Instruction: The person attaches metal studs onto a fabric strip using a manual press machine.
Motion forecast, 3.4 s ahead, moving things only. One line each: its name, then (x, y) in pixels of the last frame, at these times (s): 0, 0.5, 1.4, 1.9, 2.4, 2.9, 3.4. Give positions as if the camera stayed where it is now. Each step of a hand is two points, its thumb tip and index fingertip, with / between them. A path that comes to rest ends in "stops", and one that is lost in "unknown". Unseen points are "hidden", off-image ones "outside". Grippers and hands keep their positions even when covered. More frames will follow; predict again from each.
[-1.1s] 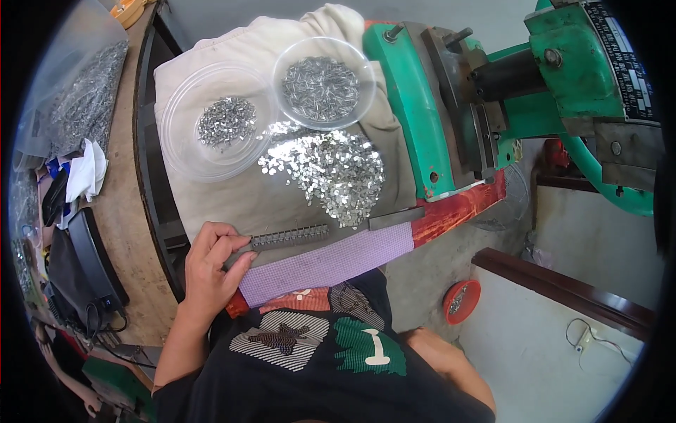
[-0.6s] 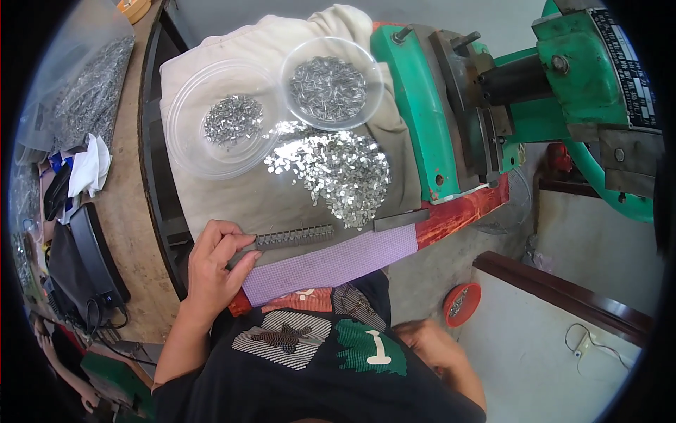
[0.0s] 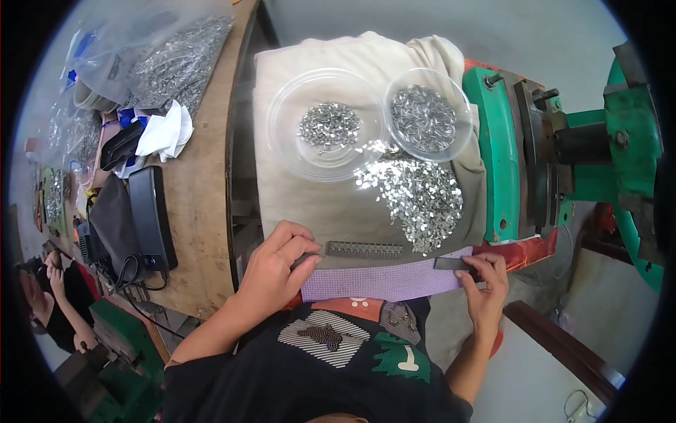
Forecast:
slotted metal jig strip with studs: (364, 250) (364, 250) (364, 250) (359, 262) (447, 243) (547, 218) (540, 230)
flat gray metal bar: (461, 264) (404, 260) (358, 253) (357, 267) (436, 245) (540, 217) (531, 228)
left hand: (315, 262)/(314, 251) (308, 248)/(302, 246) (326, 254)/(315, 249) (319, 273)/(324, 255) (391, 238)/(411, 224) (535, 191)/(543, 185) (522, 207)/(529, 202)
right hand: (458, 276)/(467, 259) (408, 270)/(417, 252) (381, 263)/(389, 239) (383, 278)/(391, 261) (452, 265)/(469, 253) (534, 247)/(546, 245) (523, 247)/(537, 241)

